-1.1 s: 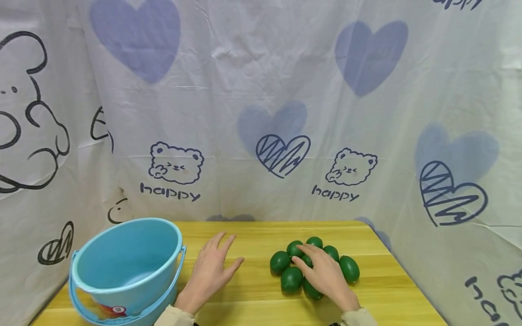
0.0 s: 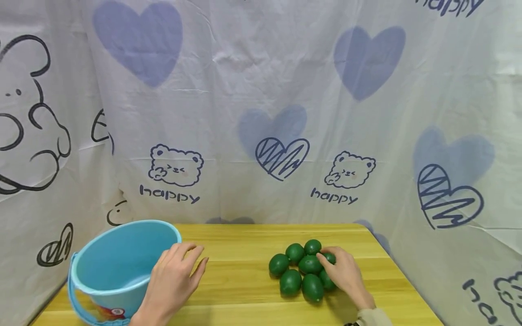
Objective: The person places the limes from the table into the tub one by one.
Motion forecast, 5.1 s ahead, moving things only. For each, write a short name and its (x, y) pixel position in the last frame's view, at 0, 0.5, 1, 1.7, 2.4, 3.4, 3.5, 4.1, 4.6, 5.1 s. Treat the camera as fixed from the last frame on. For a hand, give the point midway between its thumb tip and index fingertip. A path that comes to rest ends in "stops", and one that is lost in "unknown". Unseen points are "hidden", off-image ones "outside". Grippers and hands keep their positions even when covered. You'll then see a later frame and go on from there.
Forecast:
green lime: (347, 270) (347, 270) (347, 270) (347, 270) (349, 257) (313, 251) (309, 250) (270, 247) (243, 246) (213, 243)
left hand: (207, 251) (183, 258) (155, 264) (119, 273) (116, 282) (120, 282) (120, 283) (121, 284) (118, 282) (116, 284)
right hand: (314, 247) (327, 248) (335, 251) (340, 259) (342, 249) (302, 241) (298, 241) (261, 239) (234, 241) (205, 238)

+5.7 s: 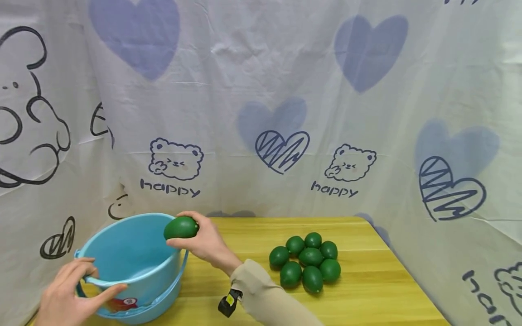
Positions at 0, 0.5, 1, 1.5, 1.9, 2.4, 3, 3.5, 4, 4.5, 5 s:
green lime: (181, 229) (174, 234) (148, 269) (148, 269) hidden hidden hidden hidden hidden hidden hidden
right hand: (176, 225) (168, 232) (169, 232) (193, 231) (231, 234) (261, 233) (296, 234) (316, 236) (326, 246) (320, 255) (326, 259)

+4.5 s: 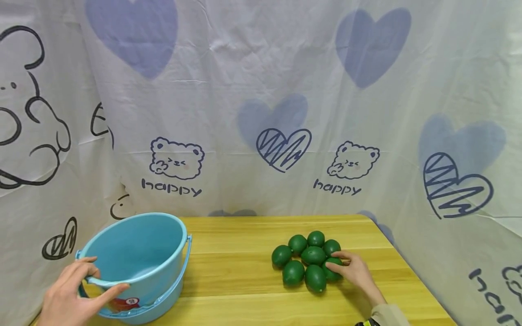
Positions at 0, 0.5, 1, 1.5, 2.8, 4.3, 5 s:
green lime: (333, 269) (337, 270) (338, 271) (341, 272) (349, 263) (303, 246) (271, 242)
right hand: (323, 254) (329, 258) (330, 259) (331, 260) (339, 251) (294, 237) (263, 233)

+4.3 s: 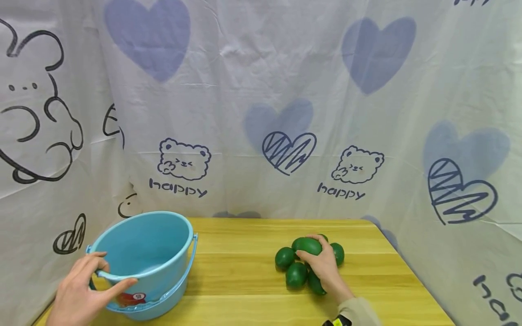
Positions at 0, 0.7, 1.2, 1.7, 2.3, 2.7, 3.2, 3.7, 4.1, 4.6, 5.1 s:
green lime: (307, 247) (276, 242) (252, 240) (230, 238) (209, 233) (197, 230) (187, 228) (184, 229) (170, 242) hidden hidden
right hand: (298, 239) (267, 234) (245, 232) (224, 233) (205, 229) (193, 226) (184, 226) (181, 226) (179, 224) (188, 225) (204, 230)

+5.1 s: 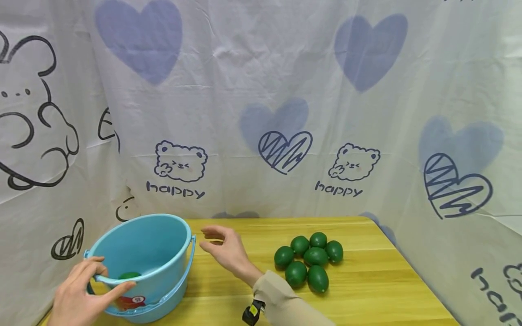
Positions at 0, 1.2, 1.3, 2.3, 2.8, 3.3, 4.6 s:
green lime: (317, 279) (317, 279) (317, 279) (317, 279) (317, 279) (317, 278) (324, 255)
right hand: (202, 232) (240, 236) (242, 237) (302, 240) (312, 259) (312, 267) (312, 245)

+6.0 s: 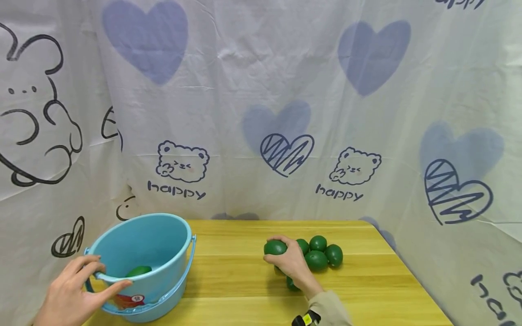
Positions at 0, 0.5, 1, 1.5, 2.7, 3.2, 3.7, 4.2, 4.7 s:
green lime: (276, 249) (256, 240) (240, 239) (217, 235) (188, 230) (164, 256) stops
right hand: (263, 243) (244, 235) (228, 236) (207, 232) (177, 229) (178, 230) (195, 231) (229, 237) (258, 244)

